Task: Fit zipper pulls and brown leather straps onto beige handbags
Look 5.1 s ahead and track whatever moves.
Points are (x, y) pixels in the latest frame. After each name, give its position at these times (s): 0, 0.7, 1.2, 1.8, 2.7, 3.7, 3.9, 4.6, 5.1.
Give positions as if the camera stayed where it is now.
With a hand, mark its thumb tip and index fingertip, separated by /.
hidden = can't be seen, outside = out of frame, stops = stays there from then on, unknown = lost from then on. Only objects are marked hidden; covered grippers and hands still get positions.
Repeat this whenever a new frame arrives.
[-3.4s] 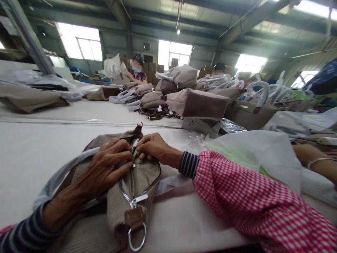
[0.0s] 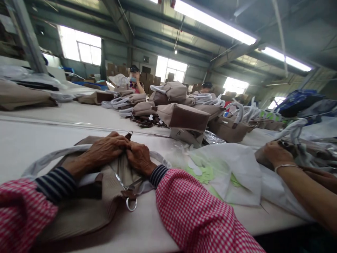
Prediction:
beige handbag with wrapped handles: (100, 188) (98, 193) (99, 191) (103, 190) (107, 189) (109, 175) (110, 176) (106, 191) (101, 194)
coiled brown leather strap with clasps: hidden hidden hidden hidden hidden hidden hidden (140, 153) (140, 168)
left hand: (122, 150)/(128, 150) (126, 149)/(126, 151) (125, 149)/(125, 152) (124, 148)/(125, 149) (124, 149)/(125, 150) (124, 150)/(123, 154) stops
right hand: (127, 150)/(127, 151) (168, 152)/(166, 151) (167, 160)/(164, 161) (132, 173)/(130, 179) (135, 158)/(136, 157) (139, 125)/(138, 125) unknown

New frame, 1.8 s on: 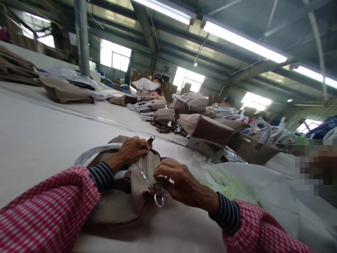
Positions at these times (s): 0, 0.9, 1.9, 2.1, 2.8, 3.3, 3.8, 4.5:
beige handbag with wrapped handles: (126, 186) (131, 187) (133, 173) (134, 174) (128, 188) (125, 190) (123, 192) (121, 192)
coiled brown leather strap with clasps: hidden hidden hidden hidden (166, 158) (165, 173) (158, 174) (163, 173)
right hand: (161, 176)/(159, 182) (158, 161)/(158, 161) (159, 130)/(158, 130) unknown

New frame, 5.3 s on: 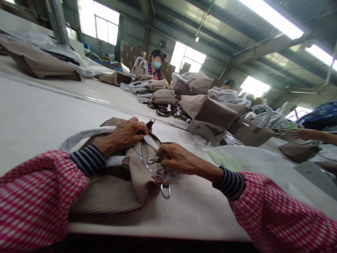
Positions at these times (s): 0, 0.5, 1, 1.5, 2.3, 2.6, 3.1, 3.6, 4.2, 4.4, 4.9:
coiled brown leather strap with clasps: (163, 158) (165, 144) (159, 147) (169, 154) (169, 155) (169, 155) (168, 154) stops
right hand: (167, 164)/(158, 158) (169, 146)/(167, 147) (156, 144)/(153, 145) (157, 144)/(156, 146) (156, 143)/(155, 144) (156, 143)/(155, 144) (155, 142)/(153, 144) (154, 141)/(151, 143) (152, 141)/(150, 144) (152, 142)/(149, 140) (147, 137)/(144, 138)

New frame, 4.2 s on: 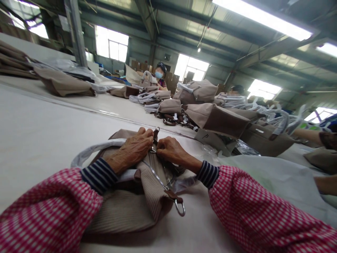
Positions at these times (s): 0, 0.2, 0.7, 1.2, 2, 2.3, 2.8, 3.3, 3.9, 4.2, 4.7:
left hand: (152, 144)/(151, 149) (152, 143)/(151, 148) (153, 141)/(153, 144) (142, 141)/(147, 139) (151, 146)/(155, 146) (154, 147)/(155, 150) (156, 143)/(155, 148) stops
right hand: (161, 153)/(159, 155) (161, 154)/(158, 152) (155, 149)/(152, 149) (157, 149)/(154, 148) (155, 144)/(154, 147) (157, 148)/(157, 150) (180, 145)/(181, 148) (157, 128)/(161, 132) (157, 136)/(159, 143) stops

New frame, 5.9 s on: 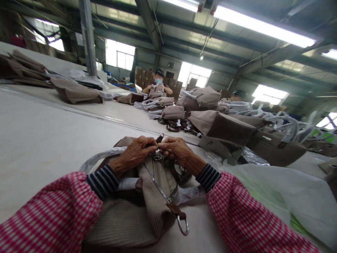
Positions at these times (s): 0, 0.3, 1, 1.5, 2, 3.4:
beige handbag with wrapped handles: (136, 198) (134, 199) (133, 192) (125, 190) (107, 186) (127, 189)
coiled brown leather strap with clasps: (179, 170) (179, 169) (183, 168) (177, 171) (157, 163) hidden
left hand: (158, 147)/(156, 151) (158, 146)/(156, 150) (160, 146)/(161, 147) (139, 170)/(152, 180) (147, 150)/(149, 164) (161, 170)/(172, 161)
right hand: (157, 145)/(162, 147) (157, 146)/(161, 148) (173, 147)/(175, 150) (186, 186)/(182, 183) (165, 178)/(167, 179) (166, 152)/(165, 163)

